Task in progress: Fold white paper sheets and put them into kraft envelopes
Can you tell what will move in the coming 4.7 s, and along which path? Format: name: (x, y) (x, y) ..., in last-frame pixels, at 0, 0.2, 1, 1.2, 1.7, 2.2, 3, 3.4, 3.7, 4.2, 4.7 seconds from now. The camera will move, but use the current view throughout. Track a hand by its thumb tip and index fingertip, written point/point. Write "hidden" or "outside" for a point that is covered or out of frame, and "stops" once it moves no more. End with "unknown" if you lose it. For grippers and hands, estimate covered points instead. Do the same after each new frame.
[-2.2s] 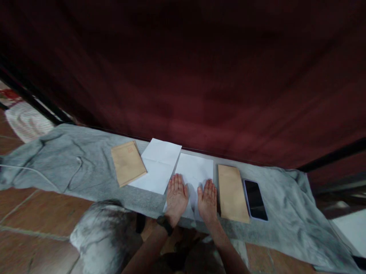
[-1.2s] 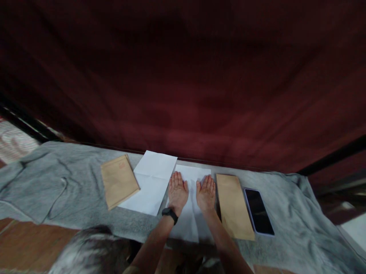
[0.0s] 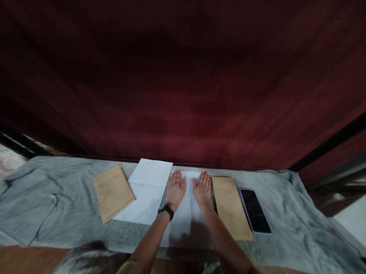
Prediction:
left hand: (182, 182)/(179, 173) (186, 196)/(185, 183) (181, 205)/(177, 192) (181, 213)/(179, 197) (181, 224)/(177, 208) (179, 230)/(175, 212) (174, 238)/(168, 220) (186, 223)/(186, 205) (184, 217)/(179, 202) (182, 216)/(177, 200) (186, 200)/(183, 188)
right hand: (196, 179)/(204, 173) (194, 181)/(201, 175) (198, 195)/(204, 185) (194, 200)/(199, 188) (190, 222)/(196, 205) (192, 229)/(199, 211) (196, 237)/(204, 219) (190, 223)/(193, 207) (195, 218)/(202, 203) (196, 215)/(202, 200) (194, 199)/(200, 188)

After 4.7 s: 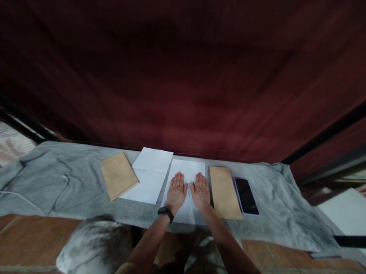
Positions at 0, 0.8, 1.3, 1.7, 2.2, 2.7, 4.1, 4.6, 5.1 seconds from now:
white paper sheet: (186, 189) (186, 189) (186, 189) (186, 189) (186, 189) (186, 190) (185, 194) stops
left hand: (184, 186)/(182, 176) (187, 173)/(188, 165) (182, 170)/(178, 163) (183, 185)/(181, 175) (172, 220)/(174, 207) (161, 222)/(177, 211) (166, 197)/(162, 183) (167, 202)/(170, 194) (179, 204)/(182, 191)
right hand: (192, 185)/(197, 176) (190, 171)/(191, 165) (194, 171)/(202, 165) (195, 171)/(202, 165) (189, 205)/(193, 191) (195, 223)/(195, 207) (204, 206)/(207, 194) (200, 210)/(201, 199) (186, 203)/(186, 192)

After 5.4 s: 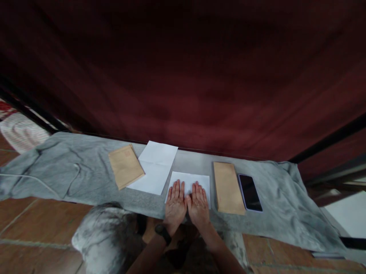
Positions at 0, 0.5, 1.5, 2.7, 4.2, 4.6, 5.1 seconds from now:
left hand: (183, 197)/(183, 183) (183, 202)/(173, 188) (187, 188)/(189, 176) (185, 191)/(185, 180) (177, 202)/(176, 188) (184, 208)/(183, 193) (181, 211)/(175, 195)
right hand: (189, 198)/(194, 185) (195, 202)/(204, 189) (189, 186)/(191, 177) (196, 186)/(204, 177) (195, 190)/(203, 180) (189, 212)/(196, 197) (196, 219)/(206, 202)

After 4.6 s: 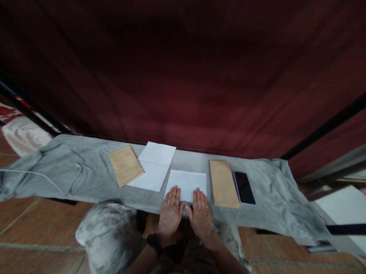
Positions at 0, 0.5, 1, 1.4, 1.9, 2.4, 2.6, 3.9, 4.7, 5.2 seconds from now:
left hand: (182, 204)/(181, 190) (179, 206)/(174, 191) (186, 199)/(186, 187) (185, 185)/(187, 175) (180, 187)/(176, 177) (173, 187)/(171, 184) (173, 185)/(170, 184) (172, 190)/(174, 178) (184, 194)/(181, 182) (184, 194)/(181, 182)
right hand: (187, 207)/(193, 193) (193, 213)/(202, 197) (193, 203)/(194, 191) (189, 184)/(189, 175) (191, 182)/(197, 173) (193, 182)/(195, 174) (182, 197)/(186, 181) (196, 194)/(192, 188) (194, 194)/(199, 183) (196, 176)/(194, 171)

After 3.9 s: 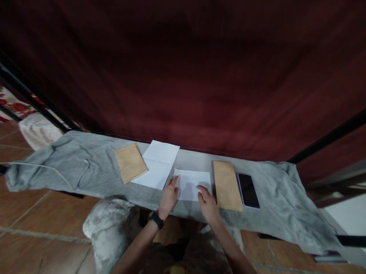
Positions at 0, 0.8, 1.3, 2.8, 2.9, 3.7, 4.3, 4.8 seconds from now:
left hand: (175, 188)/(177, 176) (187, 193)/(184, 181) (187, 193)/(184, 181) (185, 183)/(183, 172) (185, 183)/(183, 172) (192, 196)/(193, 185) (190, 202)/(191, 188) (183, 200)/(182, 186)
right hand: (198, 193)/(195, 188) (196, 194)/(202, 183) (199, 175)/(197, 170) (193, 183)/(200, 174) (194, 183)/(200, 174) (194, 201)/(194, 188) (196, 202)/(201, 189) (192, 204)/(200, 190)

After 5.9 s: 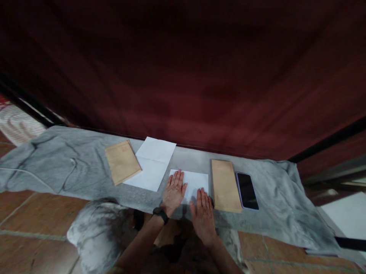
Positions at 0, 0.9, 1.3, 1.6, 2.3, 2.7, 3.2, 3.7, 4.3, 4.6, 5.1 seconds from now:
left hand: (185, 185)/(184, 172) (188, 187)/(185, 174) (189, 192)/(191, 181) (192, 190)/(194, 179) (186, 207)/(193, 196) (182, 217)/(188, 204) (173, 216)/(172, 198) (184, 200)/(185, 185) (184, 188)/(185, 175) (182, 189)/(178, 176) (183, 202)/(184, 188)
right hand: (192, 204)/(198, 190) (195, 187)/(204, 177) (193, 199)/(195, 187) (193, 199)/(195, 187) (193, 200)/(195, 187) (185, 195)/(184, 183) (192, 195)/(199, 182) (188, 193)/(189, 182) (189, 183)/(194, 173) (192, 185)/(201, 175) (186, 209)/(191, 194)

